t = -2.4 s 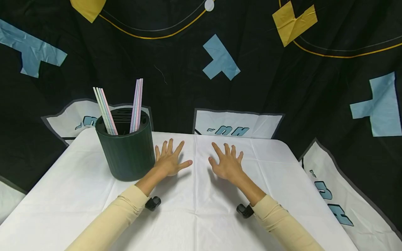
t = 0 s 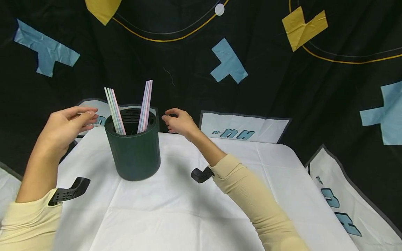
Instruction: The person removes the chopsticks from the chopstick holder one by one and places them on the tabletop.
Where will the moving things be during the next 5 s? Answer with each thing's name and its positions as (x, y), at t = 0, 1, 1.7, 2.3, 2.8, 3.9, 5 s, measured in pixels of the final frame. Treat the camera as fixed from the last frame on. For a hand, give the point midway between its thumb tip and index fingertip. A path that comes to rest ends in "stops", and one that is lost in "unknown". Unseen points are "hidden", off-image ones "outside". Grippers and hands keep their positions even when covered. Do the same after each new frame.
dark green chopstick holder: (134, 146) (134, 146) (135, 145) (146, 147) (168, 149) (196, 153) (196, 153)
purple straw-like chopstick: (148, 106) (148, 106) (148, 106) (163, 109) (187, 113) (219, 119) (219, 118)
pink straw-like chopstick: (146, 106) (146, 106) (146, 106) (161, 109) (185, 113) (217, 119) (218, 119)
light blue straw-like chopstick: (144, 106) (144, 106) (144, 106) (159, 109) (183, 113) (216, 119) (216, 119)
purple straw-like chopstick: (143, 106) (143, 106) (143, 106) (157, 109) (181, 113) (213, 118) (214, 119)
left hand: (96, 110) (110, 119) (115, 120) (126, 121) (149, 123) (180, 127) (183, 125)
right hand: (165, 115) (154, 119) (154, 119) (168, 121) (189, 124) (218, 130) (220, 129)

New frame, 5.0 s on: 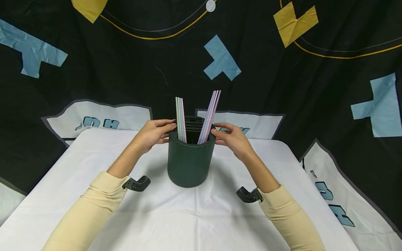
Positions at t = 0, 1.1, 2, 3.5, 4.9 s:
purple straw-like chopstick: (212, 116) (212, 117) (219, 104) (262, 132) (264, 168)
right hand: (214, 127) (212, 124) (218, 109) (265, 125) (262, 162)

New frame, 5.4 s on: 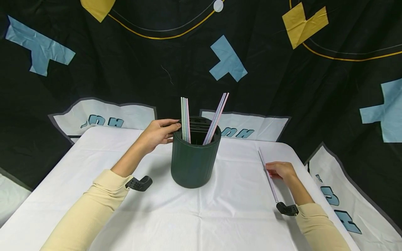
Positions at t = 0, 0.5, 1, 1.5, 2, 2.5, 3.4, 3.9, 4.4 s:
pink straw-like chopstick: (219, 119) (219, 119) (219, 119) (219, 119) (219, 119) (219, 119) (219, 118) (223, 111) (233, 102)
right hand: (266, 167) (267, 168) (265, 158) (251, 135) (231, 123) (220, 123) (218, 125) (222, 117) (235, 100)

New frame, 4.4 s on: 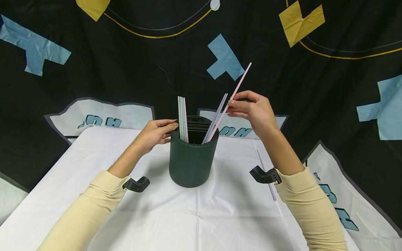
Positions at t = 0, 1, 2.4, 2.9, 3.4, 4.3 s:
pink straw-like chopstick: (231, 101) (256, 120) (260, 168) (261, 173) stops
right hand: (232, 99) (259, 112) (260, 161) (261, 164) (261, 165) (249, 141)

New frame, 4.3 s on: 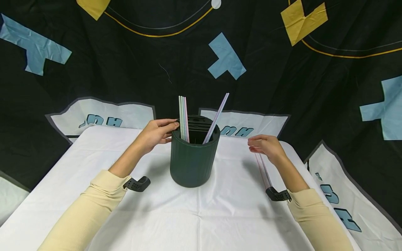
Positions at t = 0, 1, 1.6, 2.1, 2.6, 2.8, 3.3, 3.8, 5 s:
light blue straw-like chopstick: (217, 118) (217, 118) (217, 118) (222, 114) (239, 105) (249, 102) (261, 121) (259, 147) (258, 172)
right hand: (250, 140) (220, 122) (217, 124) (223, 116) (245, 100) (256, 94) (266, 111) (261, 137) (258, 162)

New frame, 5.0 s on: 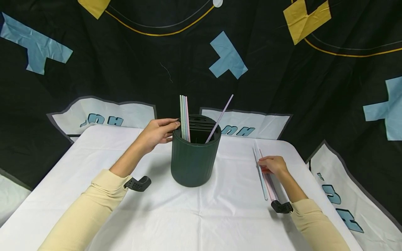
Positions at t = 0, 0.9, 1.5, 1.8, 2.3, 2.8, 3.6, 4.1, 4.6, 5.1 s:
purple straw-like chopstick: (219, 119) (219, 119) (219, 119) (219, 119) (219, 119) (219, 119) (220, 117) (230, 111) (252, 100) (255, 120)
right hand: (260, 162) (259, 162) (249, 140) (239, 128) (225, 121) (220, 123) (220, 121) (232, 110) (258, 92) (259, 109)

